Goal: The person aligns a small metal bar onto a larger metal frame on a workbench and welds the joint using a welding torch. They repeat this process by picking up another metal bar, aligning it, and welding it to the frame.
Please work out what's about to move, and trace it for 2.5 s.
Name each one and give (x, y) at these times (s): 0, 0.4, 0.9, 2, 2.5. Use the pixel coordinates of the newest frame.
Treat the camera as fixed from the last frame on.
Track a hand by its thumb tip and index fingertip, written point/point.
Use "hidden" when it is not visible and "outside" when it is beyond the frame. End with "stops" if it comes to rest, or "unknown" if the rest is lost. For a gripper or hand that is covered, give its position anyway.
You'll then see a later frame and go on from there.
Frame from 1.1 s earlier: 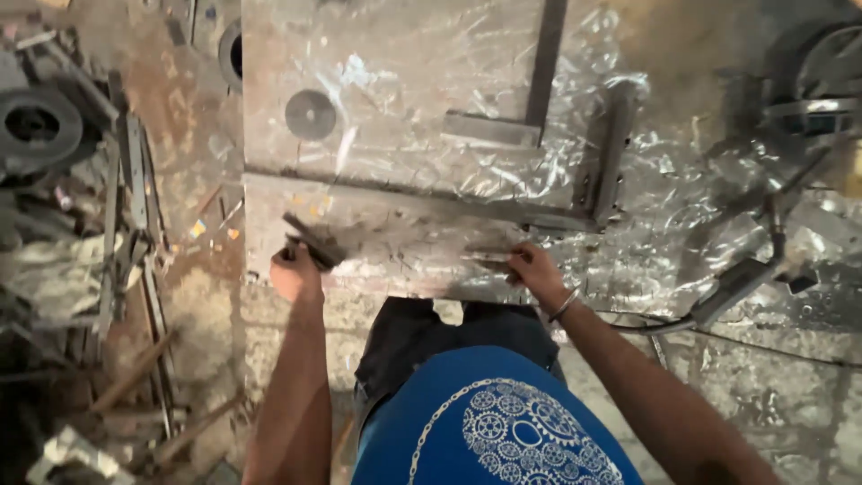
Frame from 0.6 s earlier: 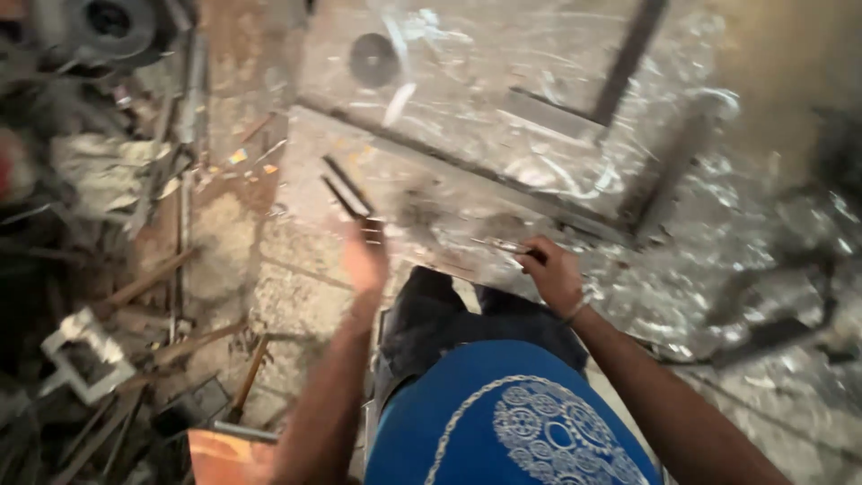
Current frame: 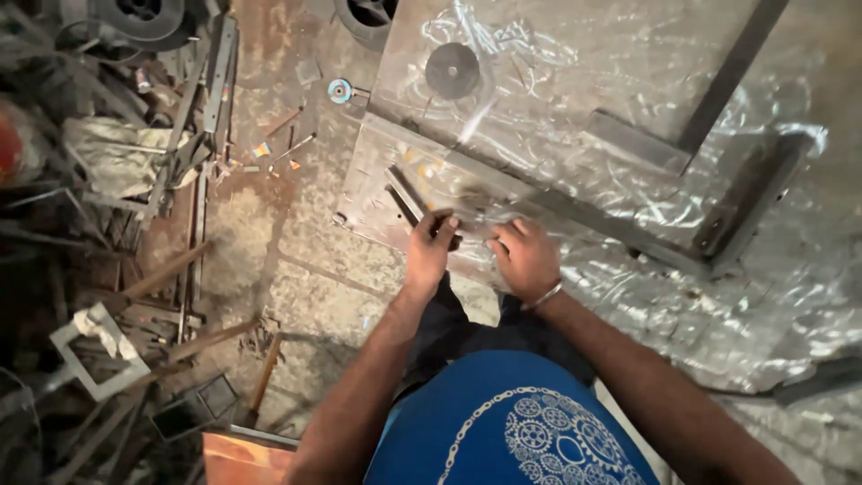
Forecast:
bunch of short metal bars: (412, 203) (446, 209) (450, 222) stops
single short metal bar: (485, 233) (502, 195) (506, 183) hidden hidden
left hand: (454, 221)/(455, 214) (442, 180)/(437, 166) (484, 185)/(504, 151) (493, 188)/(508, 156) (481, 192)/(497, 161)
right hand: (492, 244)/(497, 232) (512, 203)/(517, 192) (517, 200)/(528, 191) (526, 282)/(540, 281) (555, 292)/(566, 293)

